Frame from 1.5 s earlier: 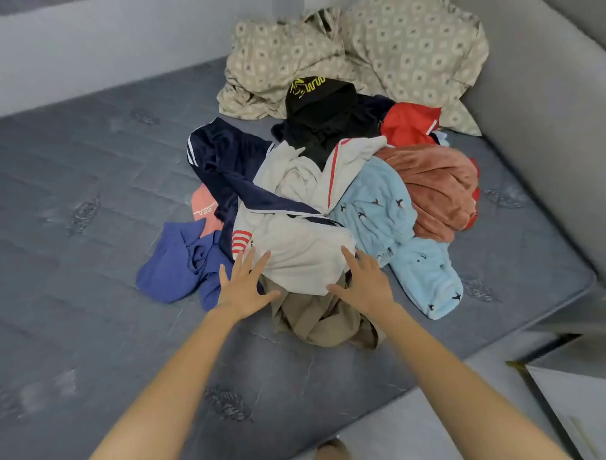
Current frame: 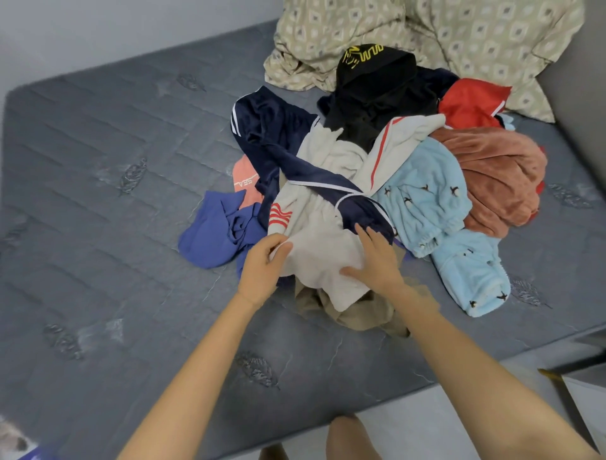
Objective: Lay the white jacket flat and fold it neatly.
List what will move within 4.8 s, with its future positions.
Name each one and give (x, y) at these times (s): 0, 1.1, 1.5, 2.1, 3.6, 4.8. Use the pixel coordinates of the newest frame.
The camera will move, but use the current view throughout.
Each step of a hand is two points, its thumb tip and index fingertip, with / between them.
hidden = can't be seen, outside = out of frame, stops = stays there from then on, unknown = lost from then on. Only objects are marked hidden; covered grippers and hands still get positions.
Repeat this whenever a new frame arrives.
white jacket with red stripes: (317, 247) (135, 387) (161, 357) (204, 298) (230, 288) (132, 345)
navy garment with white stripes: (284, 152) (284, 152) (284, 152) (277, 194) (267, 191) hidden
left hand: (289, 243)/(288, 256) (123, 389)/(112, 329) (124, 340)/(114, 333) (168, 311)/(164, 305) (204, 281)/(201, 277) (103, 345)/(117, 328)
right hand: (337, 267)/(359, 224) (75, 338)/(104, 333) (203, 290)/(214, 286) (304, 296)/(319, 288) (364, 239)/(371, 241) (124, 342)/(123, 315)

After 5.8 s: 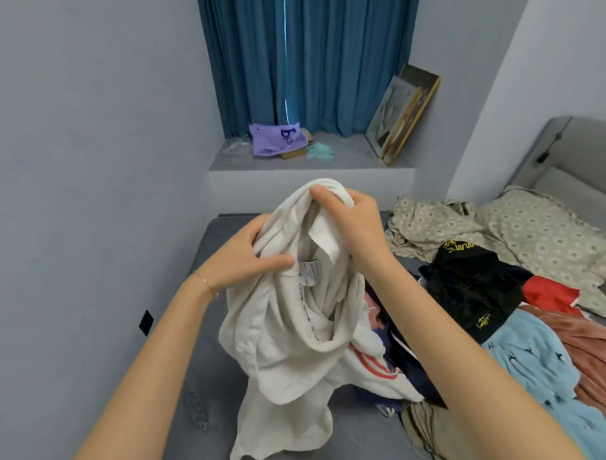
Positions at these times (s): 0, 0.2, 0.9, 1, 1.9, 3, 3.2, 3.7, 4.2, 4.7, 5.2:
white jacket with red stripes: (298, 327) (298, 312) (306, 268) (308, 278) (342, 368) (313, 382) (302, 390) (295, 386) (286, 423) outside outside
left hand: (297, 255)/(293, 218) (268, 278)/(269, 262) outside/(103, 17) outside/(140, 4) (309, 343)/(310, 347) (284, 332)/(290, 320) (280, 324)/(284, 307) (273, 303)/(278, 275) (215, 348)/(211, 326) (195, 454)/(180, 445) (283, 357)/(265, 349)
right hand: (308, 190)/(312, 207) (335, 144)/(329, 161) (360, 143)/(410, 185) (344, 181)/(383, 214) (324, 236)/(323, 241) (339, 321)/(335, 297) (324, 340)/(329, 320) (305, 326)/(307, 320) (337, 342)/(356, 357) (376, 408)/(411, 449) (478, 357)/(486, 391)

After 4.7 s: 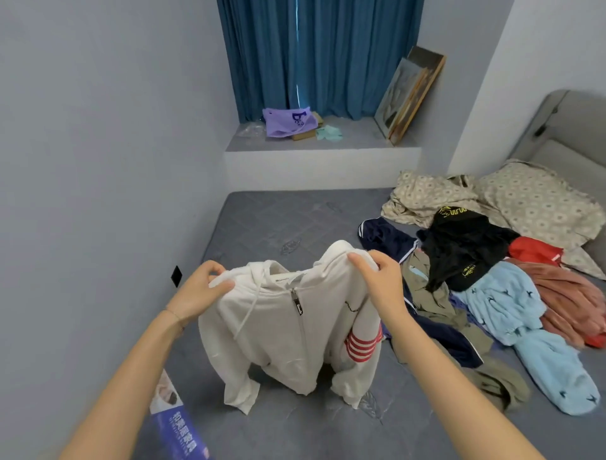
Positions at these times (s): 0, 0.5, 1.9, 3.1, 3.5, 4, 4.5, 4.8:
white jacket with red stripes: (295, 327) (344, 343) (333, 315) (332, 329) (319, 325) (316, 329) (316, 326) (311, 323)
left hand: (238, 282)/(228, 278) (292, 228)/(280, 222) (303, 277)/(295, 268) (259, 406)/(258, 409) (223, 368)/(224, 365) (217, 389)/(212, 384) (210, 379)/(206, 383) (177, 363)/(175, 366)
right hand: (350, 255)/(370, 274) (413, 218)/(415, 234) (353, 270)/(362, 261) (287, 363)/(288, 340) (269, 356)/(268, 334) (256, 350)/(257, 334) (275, 340)/(270, 333) (264, 334)/(256, 331)

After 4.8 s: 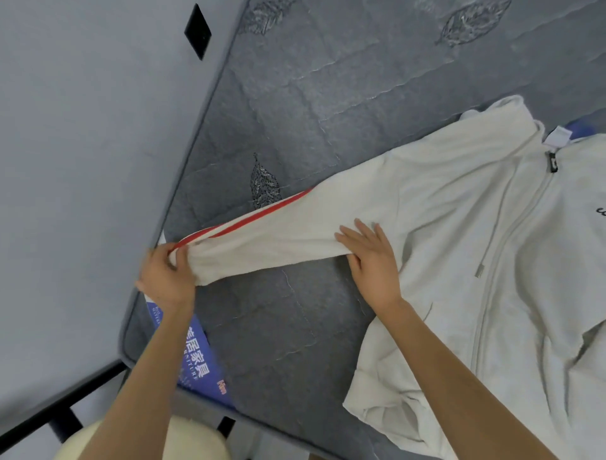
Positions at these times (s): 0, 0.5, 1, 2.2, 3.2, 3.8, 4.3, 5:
white jacket with red stripes: (483, 285) (515, 295) (519, 311) outside outside outside outside outside
left hand: (177, 250)/(175, 250) (332, 243)/(318, 211) (481, 278)/(467, 231) outside outside outside outside outside
right hand: (353, 250)/(339, 235) (392, 247)/(419, 211) (543, 290)/(602, 258) outside outside outside outside outside

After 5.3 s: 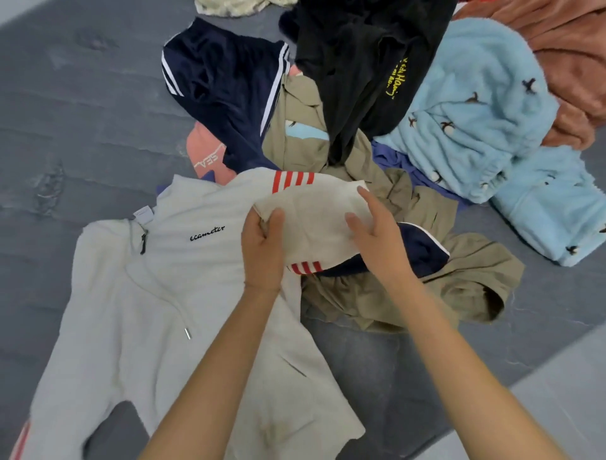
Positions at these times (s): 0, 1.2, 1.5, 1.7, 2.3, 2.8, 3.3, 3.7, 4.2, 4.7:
white jacket with red stripes: (199, 318) (172, 344) (152, 369) (144, 382) (108, 401) (55, 442) (34, 458) (47, 448) outside (67, 418)
left hand: (277, 208)/(280, 197) (90, 349)/(64, 332) (60, 397)/(35, 377) (37, 437)/(13, 420) outside outside outside outside outside outside/(19, 432)
right hand: (349, 211)/(358, 189) (153, 293)/(151, 252) (92, 354)/(86, 309) (62, 398)/(56, 351) outside/(16, 455) outside outside outside outside outside/(4, 437)

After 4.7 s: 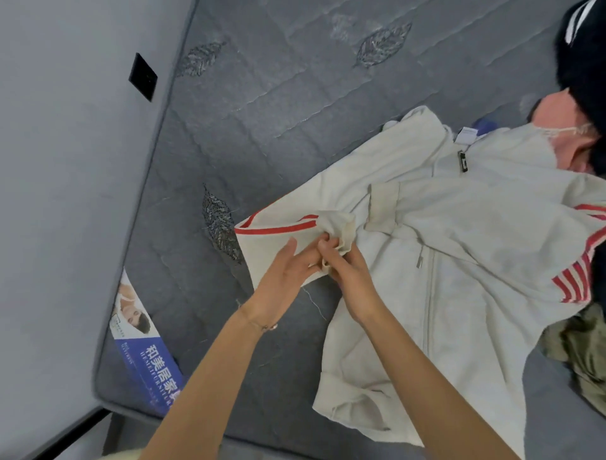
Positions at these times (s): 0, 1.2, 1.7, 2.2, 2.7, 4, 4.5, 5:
white jacket with red stripes: (440, 275) (475, 278) (473, 273) (466, 278) (438, 277) (462, 305) (457, 311) (462, 305)
left hand: (304, 238)/(337, 241) (401, 196)/(399, 197) (444, 224)/(454, 193) (434, 289)/(433, 247) (389, 383)/(379, 341) (312, 428)/(322, 429) (331, 445)/(319, 419) (329, 406)/(328, 409)
right hand: (316, 242)/(314, 233) outside (597, 232)/outside (500, 299)/(531, 267) (452, 388)/(475, 357) outside/(515, 439) outside/(512, 446) (506, 441)/(500, 444)

